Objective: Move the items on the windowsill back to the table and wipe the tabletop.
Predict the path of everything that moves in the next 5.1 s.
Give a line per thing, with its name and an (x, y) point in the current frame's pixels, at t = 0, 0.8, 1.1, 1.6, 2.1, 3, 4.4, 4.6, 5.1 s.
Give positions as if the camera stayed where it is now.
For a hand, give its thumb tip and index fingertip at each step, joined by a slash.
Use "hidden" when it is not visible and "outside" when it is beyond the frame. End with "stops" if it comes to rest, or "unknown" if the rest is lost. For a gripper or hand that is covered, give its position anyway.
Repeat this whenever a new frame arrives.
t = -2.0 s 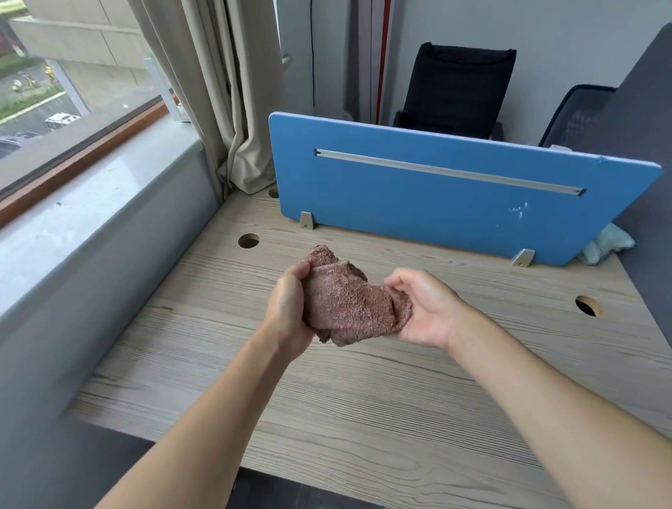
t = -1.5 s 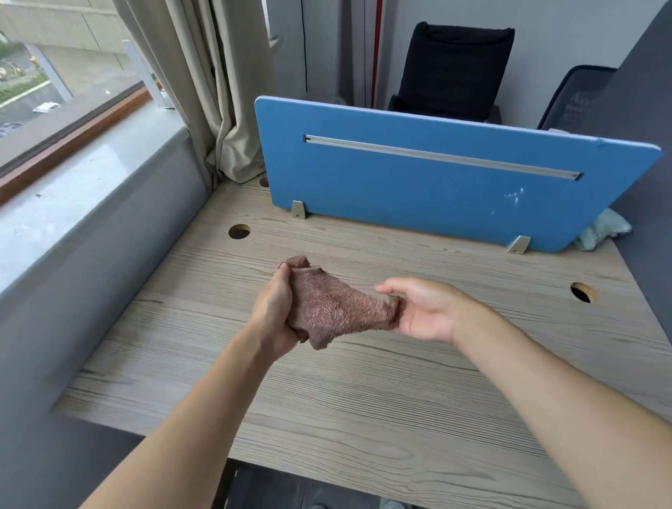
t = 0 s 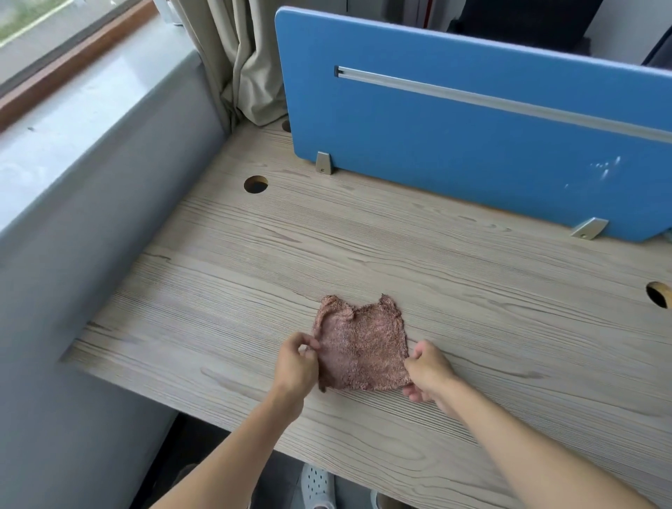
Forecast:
pinkish-brown cloth: (361, 346) (358, 326) (356, 319) (346, 316) (354, 321) (339, 319) (346, 332) (349, 337) (348, 338)
left hand: (304, 362)/(319, 355) (327, 309)/(319, 317) (316, 301)/(318, 305) (307, 305)/(310, 303) (335, 305)/(339, 308) (325, 311)/(319, 318) (336, 327)/(319, 327) (338, 333)/(324, 330) (197, 320)/(212, 321)
right hand: (414, 361)/(410, 362) (391, 314)/(396, 317) (376, 314)/(385, 316) (377, 311)/(379, 308) (370, 297)/(376, 303) (344, 289)/(359, 308) (351, 322)/(357, 321) (358, 330)/(368, 325) (268, 298)/(269, 300)

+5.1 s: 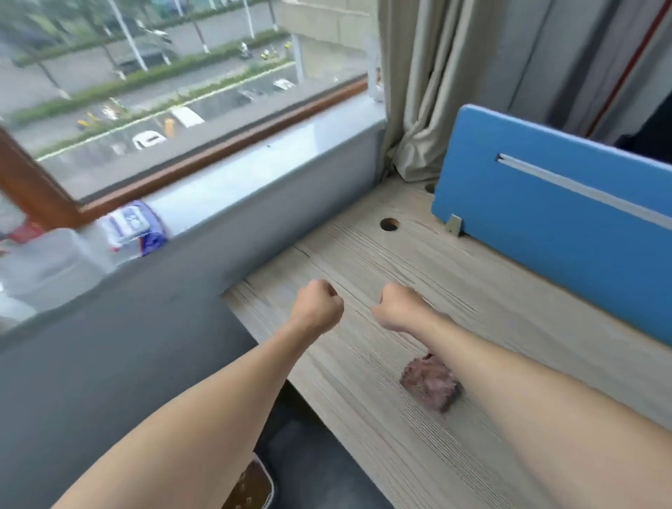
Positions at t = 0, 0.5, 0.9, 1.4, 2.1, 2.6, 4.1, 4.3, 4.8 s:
water bottle with white cap and blue label: hidden outside outside outside outside (155, 118) (442, 252) stops
water bottle with red cap: (23, 231) (23, 231) (23, 231) (5, 215) outside (249, 125) (487, 276) stops
left hand: (329, 299)/(337, 305) outside outside outside outside (170, 104)/(140, 53) (447, 258)/(446, 222) (429, 253)/(432, 217) (215, 193)/(229, 182)
right hand: (383, 305)/(386, 306) (42, 231)/(48, 237) outside outside outside (196, 94)/(226, 68) (483, 281)/(517, 266) (478, 289)/(500, 285) (266, 229)/(271, 231)

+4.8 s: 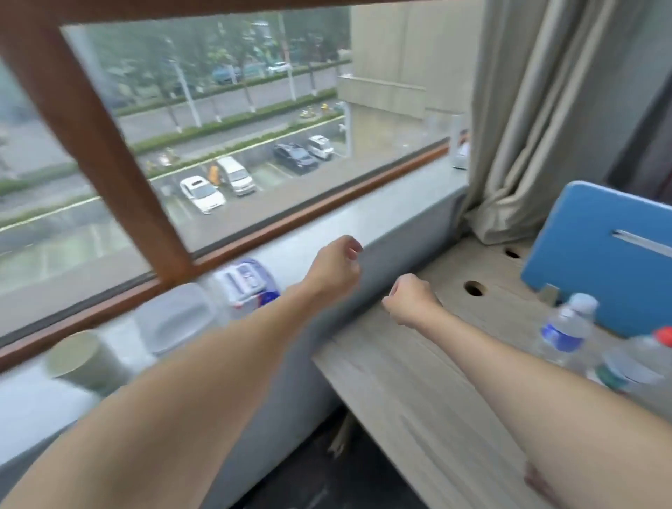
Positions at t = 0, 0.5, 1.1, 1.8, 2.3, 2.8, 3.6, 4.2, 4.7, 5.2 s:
paper cup: (86, 363) (86, 363) (126, 272) (558, 359) (552, 391) (539, 393) (536, 392) stops
white plastic container: (176, 319) (176, 319) (191, 265) (644, 398) (638, 450) (624, 444) hidden hidden (622, 443) (622, 443)
blue and white wet wipes pack: (245, 287) (245, 287) (245, 287) (245, 287) (245, 287) (245, 287) (245, 287) (248, 292) (412, 312) outside
left hand: (349, 263)/(358, 252) (107, 324)/(88, 300) (140, 283)/(105, 241) (559, 376)/(553, 333) (552, 404)/(549, 377) (541, 416)/(536, 381) (301, 271)/(305, 255) (224, 288)/(223, 300) (385, 314)/(388, 311) outside
right hand: (391, 299)/(392, 301) (178, 337)/(170, 325) (181, 286)/(190, 290) (638, 423)/(643, 433) (654, 478)/(648, 480) (618, 477)/(616, 465) (332, 301)/(333, 303) (260, 299)/(258, 294) (409, 297)/(409, 306) outside

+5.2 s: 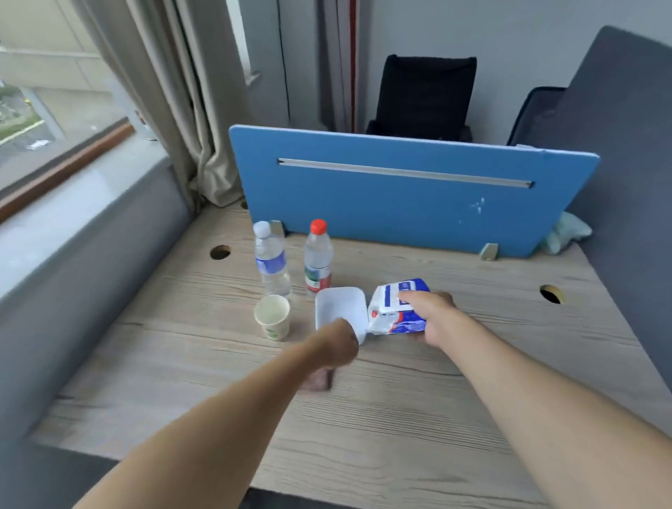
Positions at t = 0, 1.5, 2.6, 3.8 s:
pinkish-brown cloth: (318, 380) (321, 387) (323, 395) outside
left hand: (348, 342)/(355, 350) (299, 390)/(308, 369) (262, 413)/(268, 403) outside
right hand: (395, 301)/(402, 297) (337, 394)/(327, 364) (334, 410)/(307, 381) outside

